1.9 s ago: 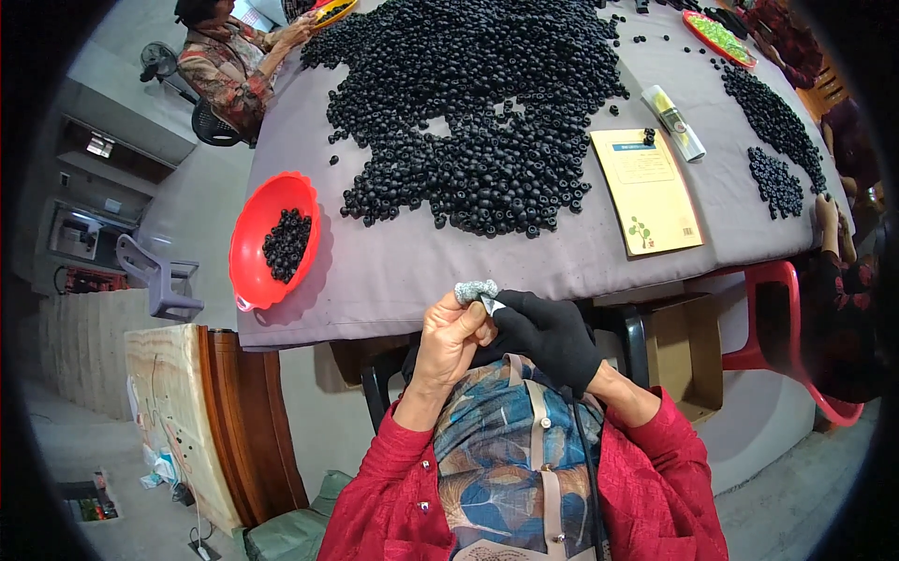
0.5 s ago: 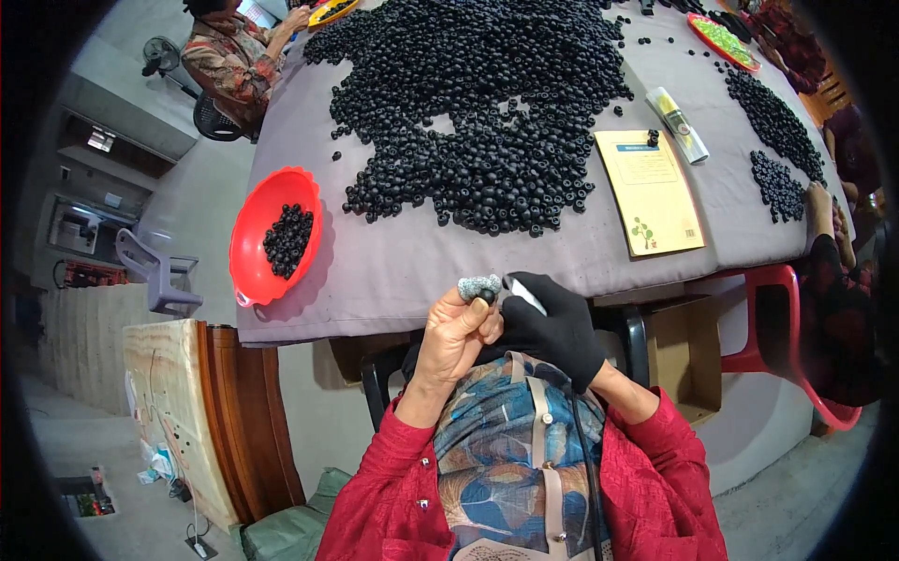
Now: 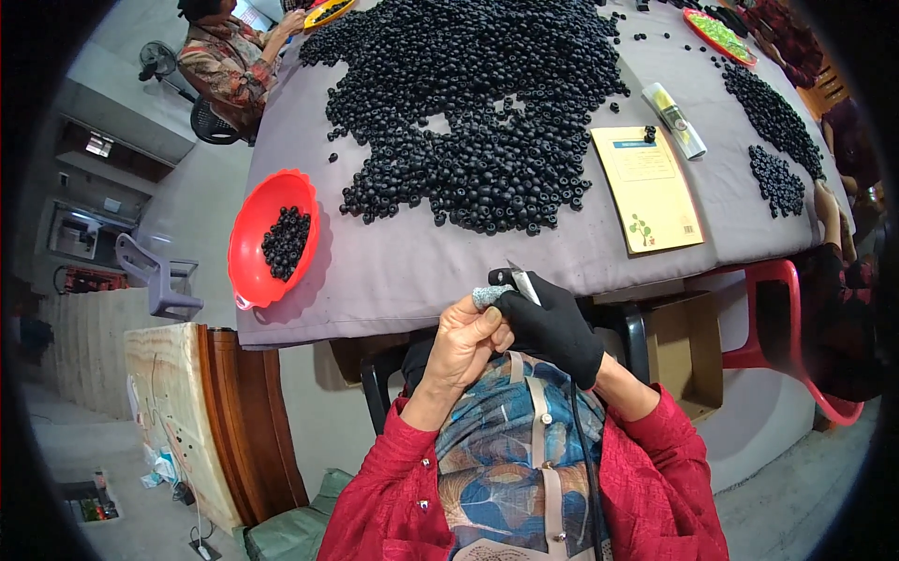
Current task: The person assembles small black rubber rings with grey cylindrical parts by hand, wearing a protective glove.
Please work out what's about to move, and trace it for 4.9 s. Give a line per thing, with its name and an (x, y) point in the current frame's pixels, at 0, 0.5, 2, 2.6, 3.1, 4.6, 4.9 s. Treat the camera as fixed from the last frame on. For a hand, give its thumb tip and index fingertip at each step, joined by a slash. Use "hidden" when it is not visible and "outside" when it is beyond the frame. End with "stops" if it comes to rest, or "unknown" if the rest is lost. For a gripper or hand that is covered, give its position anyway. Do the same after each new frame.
small silver trimming knife: (524, 285) (517, 281) (522, 287) (527, 275) (520, 281) (495, 311) (495, 310)
small black rubber ring: hidden hidden (446, 221) (505, 289) (502, 300) (476, 297) (476, 298)
left hand: (494, 310)/(503, 302) (486, 304)/(495, 296) (447, 224)/(438, 217) (506, 297)/(509, 284) (507, 308)/(506, 283) (476, 302)/(481, 282) (477, 302)/(482, 282)
right hand: (506, 299)/(496, 290) (502, 297)/(490, 288) (510, 304)/(502, 292) (512, 291)/(501, 292) (508, 293)/(498, 302) (502, 327)/(494, 299) (502, 327)/(494, 297)

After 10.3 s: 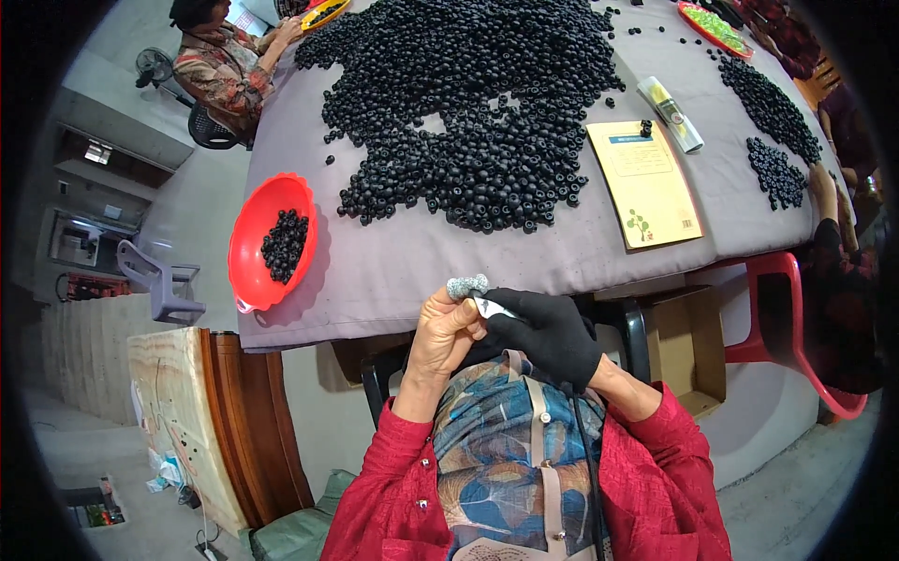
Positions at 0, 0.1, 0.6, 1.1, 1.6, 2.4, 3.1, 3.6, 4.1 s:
small silver trimming knife: (489, 307) (489, 307) (488, 306) (487, 305) (486, 304) (499, 299) (513, 280) (513, 287) (518, 279)
left hand: (469, 302)/(477, 283) (469, 302)/(477, 283) (471, 301)/(477, 284) (470, 302)/(476, 285) (473, 300)/(478, 283) (467, 298)/(476, 287) (489, 302)/(495, 298) (474, 287)/(481, 283) (294, 231)/(284, 230)
right hand: (497, 325)/(487, 298) (497, 323)/(488, 298) (496, 321)/(487, 298) (494, 319)/(485, 299) (492, 317)/(483, 298) (500, 315)/(488, 296) (499, 297)/(489, 296) (492, 309)/(484, 293) (504, 291)/(495, 287)

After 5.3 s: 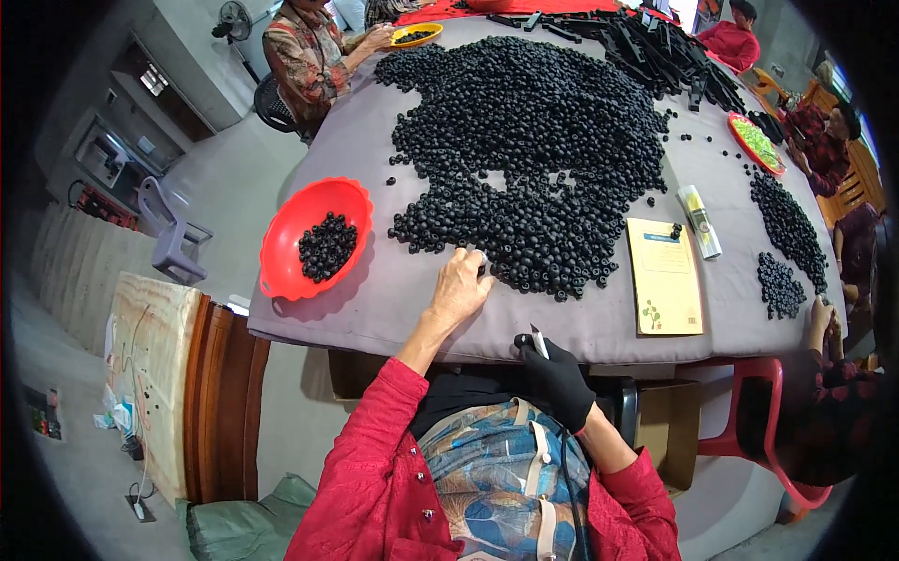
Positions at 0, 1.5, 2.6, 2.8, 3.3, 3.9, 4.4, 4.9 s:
small silver trimming knife: (539, 342) (525, 362) (523, 358) stops
small black rubber ring: (485, 269) (512, 345) stops
left hand: (484, 275)/(479, 265) (511, 348)/(523, 338) stops
right hand: (521, 359)/(519, 349) (527, 377)/(528, 350) (527, 374)/(525, 348) (526, 373)/(525, 348) stops

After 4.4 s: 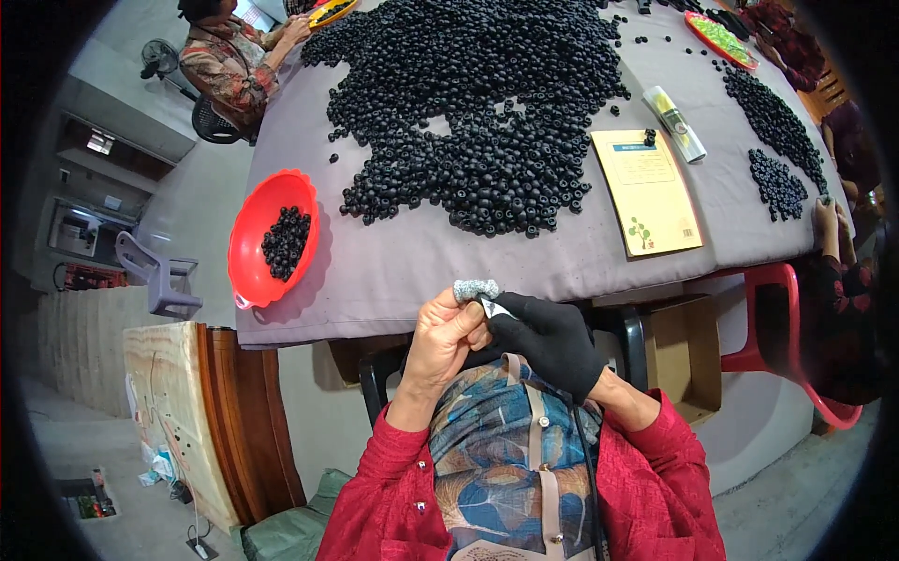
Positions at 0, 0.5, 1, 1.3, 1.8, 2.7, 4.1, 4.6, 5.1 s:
small silver trimming knife: (493, 309) (491, 307) (492, 306) (492, 307) (491, 309) (522, 288) stops
left hand: (478, 303)/(490, 293) (477, 301)/(489, 289) (480, 303)/(492, 291) (473, 299)/(487, 286) (472, 299)/(484, 287) (484, 304)/(493, 296) (459, 230)/(452, 220) (456, 234)/(450, 225) (447, 239)/(443, 229)
right hand: (502, 324)/(494, 300) (499, 320)/(490, 308) (499, 322)/(489, 305) (501, 321)/(491, 304) (499, 327)/(492, 300) (509, 309)/(504, 291) stops

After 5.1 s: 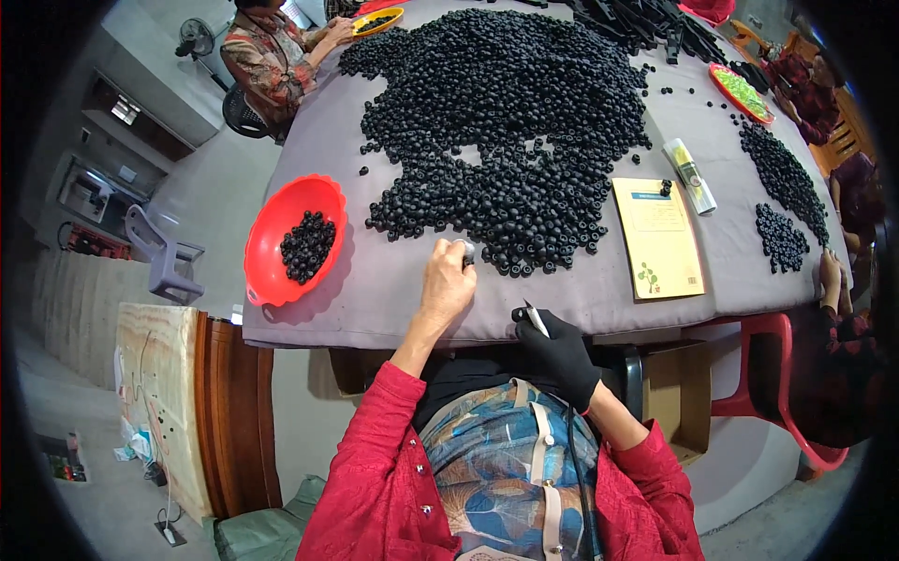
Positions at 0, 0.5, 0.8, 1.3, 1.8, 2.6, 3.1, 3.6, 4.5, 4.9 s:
small silver trimming knife: (535, 320) (542, 310) (541, 314) (543, 318) (523, 329) (512, 342) (512, 339) stops
small black rubber ring: (469, 261) (495, 301) (518, 321) (519, 325) (495, 318) (498, 326) stops
left hand: (468, 265)/(465, 254) (498, 311)/(499, 290) (523, 333)/(526, 307) (522, 338)/(522, 318) (494, 329)/(500, 310) (497, 333)/(504, 316) (496, 332)/(504, 315) (496, 330)/(507, 316) (500, 332)/(508, 320) (502, 335)/(511, 320)
right hand: (522, 331)/(519, 318) (527, 321)/(523, 314) (527, 322)/(516, 322) (525, 333)/(512, 330) (530, 345)/(521, 325) (517, 360)/(512, 332) (517, 356)/(512, 329) stops

